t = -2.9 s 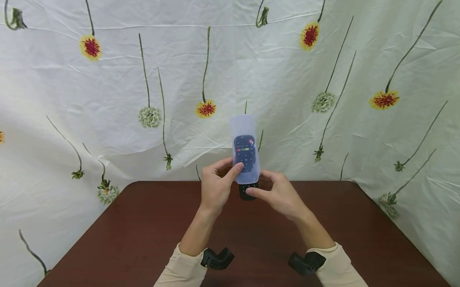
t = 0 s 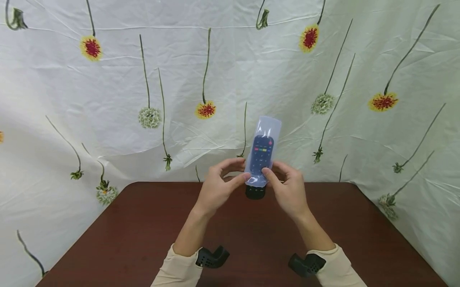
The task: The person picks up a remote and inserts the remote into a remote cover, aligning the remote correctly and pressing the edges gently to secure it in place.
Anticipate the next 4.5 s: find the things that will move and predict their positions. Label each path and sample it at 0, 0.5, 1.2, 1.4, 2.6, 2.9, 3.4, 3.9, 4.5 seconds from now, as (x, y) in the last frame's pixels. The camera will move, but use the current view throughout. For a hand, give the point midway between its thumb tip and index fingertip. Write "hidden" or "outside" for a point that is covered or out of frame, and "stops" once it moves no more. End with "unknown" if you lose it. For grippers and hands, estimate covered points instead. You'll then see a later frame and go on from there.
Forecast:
black remote control: (259, 167) (249, 173) (242, 169) (243, 169) (249, 164) (247, 165) (251, 167) (258, 172) (265, 170)
translucent silicone remote cover: (263, 152) (250, 159) (243, 154) (244, 154) (250, 153) (248, 154) (251, 156) (260, 162) (266, 158)
left hand: (240, 168) (237, 166) (230, 162) (231, 161) (238, 165) (237, 164) (239, 166) (247, 172) (253, 196)
right hand: (252, 166) (243, 172) (232, 187) (232, 186) (236, 182) (236, 183) (249, 169) (253, 167) (260, 164)

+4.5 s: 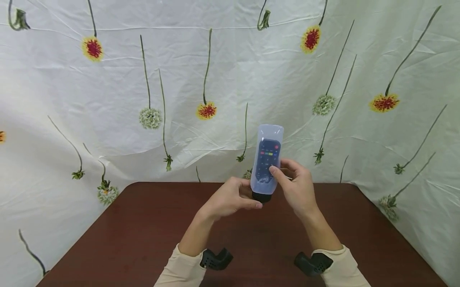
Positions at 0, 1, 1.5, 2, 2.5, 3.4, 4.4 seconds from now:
black remote control: (266, 171) (265, 165) (264, 165) (262, 168) (250, 175) (241, 168) (244, 163)
translucent silicone remote cover: (267, 159) (267, 155) (266, 156) (264, 160) (250, 168) (240, 160) (244, 158)
left hand: (254, 197) (251, 191) (253, 193) (245, 175) (238, 167) (227, 159) (231, 161)
right hand: (261, 165) (258, 164) (257, 164) (255, 167) (244, 174) (232, 191) (233, 185)

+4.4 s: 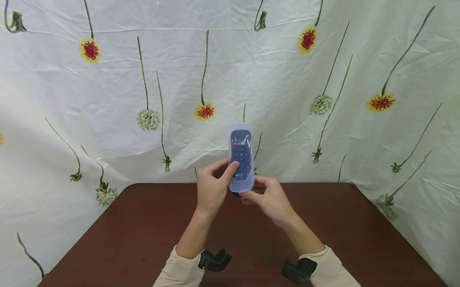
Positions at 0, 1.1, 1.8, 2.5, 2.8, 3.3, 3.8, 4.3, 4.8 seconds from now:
black remote control: (242, 163) (255, 172) (268, 166) (268, 162) (267, 162) (266, 162) (266, 162) (255, 169) (248, 173)
translucent silicone remote cover: (242, 158) (255, 167) (268, 160) (268, 158) (267, 159) (267, 160) (266, 160) (255, 167) (248, 171)
left hand: (229, 161) (243, 169) (254, 191) (254, 190) (252, 190) (251, 189) (252, 191) (238, 170) (236, 168)
right hand: (231, 186) (249, 167) (263, 160) (262, 160) (260, 161) (258, 162) (258, 163) (247, 169) (241, 172)

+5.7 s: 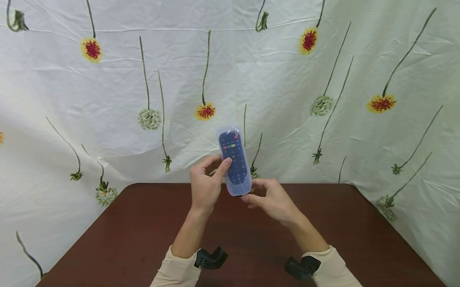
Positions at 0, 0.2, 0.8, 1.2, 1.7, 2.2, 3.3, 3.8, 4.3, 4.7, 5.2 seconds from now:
black remote control: (235, 161) (237, 161) (243, 159) (237, 159) (252, 168) (266, 160) (263, 160) (262, 160) (255, 169) (254, 171) (255, 174)
translucent silicone remote cover: (235, 161) (237, 161) (243, 160) (237, 161) (252, 170) (266, 162) (263, 162) (262, 163) (255, 172) (255, 174) (256, 176)
left hand: (221, 158) (226, 159) (231, 162) (227, 161) (241, 169) (255, 190) (258, 185) (238, 174) (241, 175) stops
right hand: (231, 192) (232, 191) (233, 189) (236, 185) (246, 171) (260, 164) (258, 166) (257, 167) (250, 173) (251, 174) (252, 170)

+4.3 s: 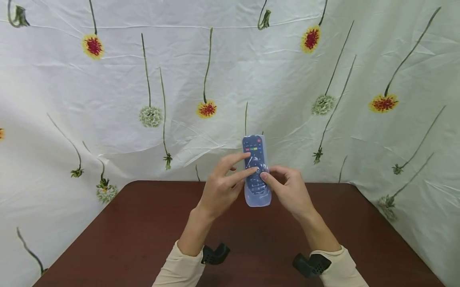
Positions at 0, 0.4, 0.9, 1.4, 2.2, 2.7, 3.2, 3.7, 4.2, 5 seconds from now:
black remote control: (256, 167) (255, 170) (256, 172) (255, 169) (253, 177) (255, 176) (253, 178) stops
translucent silicone remote cover: (256, 171) (256, 173) (257, 175) (253, 172) (253, 182) (255, 180) (253, 182) stops
left hand: (242, 173) (242, 174) (242, 175) (242, 179) (242, 182) (237, 166) (238, 167) (235, 174) (231, 174) (228, 166)
right hand: (251, 172) (252, 172) (253, 169) (251, 179) (248, 173) (249, 173) (245, 175) (246, 176) (242, 179) (241, 177)

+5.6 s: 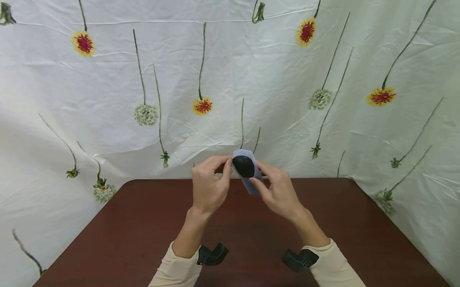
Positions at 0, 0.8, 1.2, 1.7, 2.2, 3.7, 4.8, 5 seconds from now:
black remote control: (247, 172) (248, 174) (247, 176) (249, 174) (249, 173) (251, 175) (254, 177) (255, 177)
left hand: (224, 160) (226, 160) (226, 160) (228, 162) (236, 170) (239, 172) (244, 176) (245, 177)
right hand: (239, 171) (237, 171) (237, 172) (240, 169) (242, 164) (256, 165) (259, 165) (262, 163)

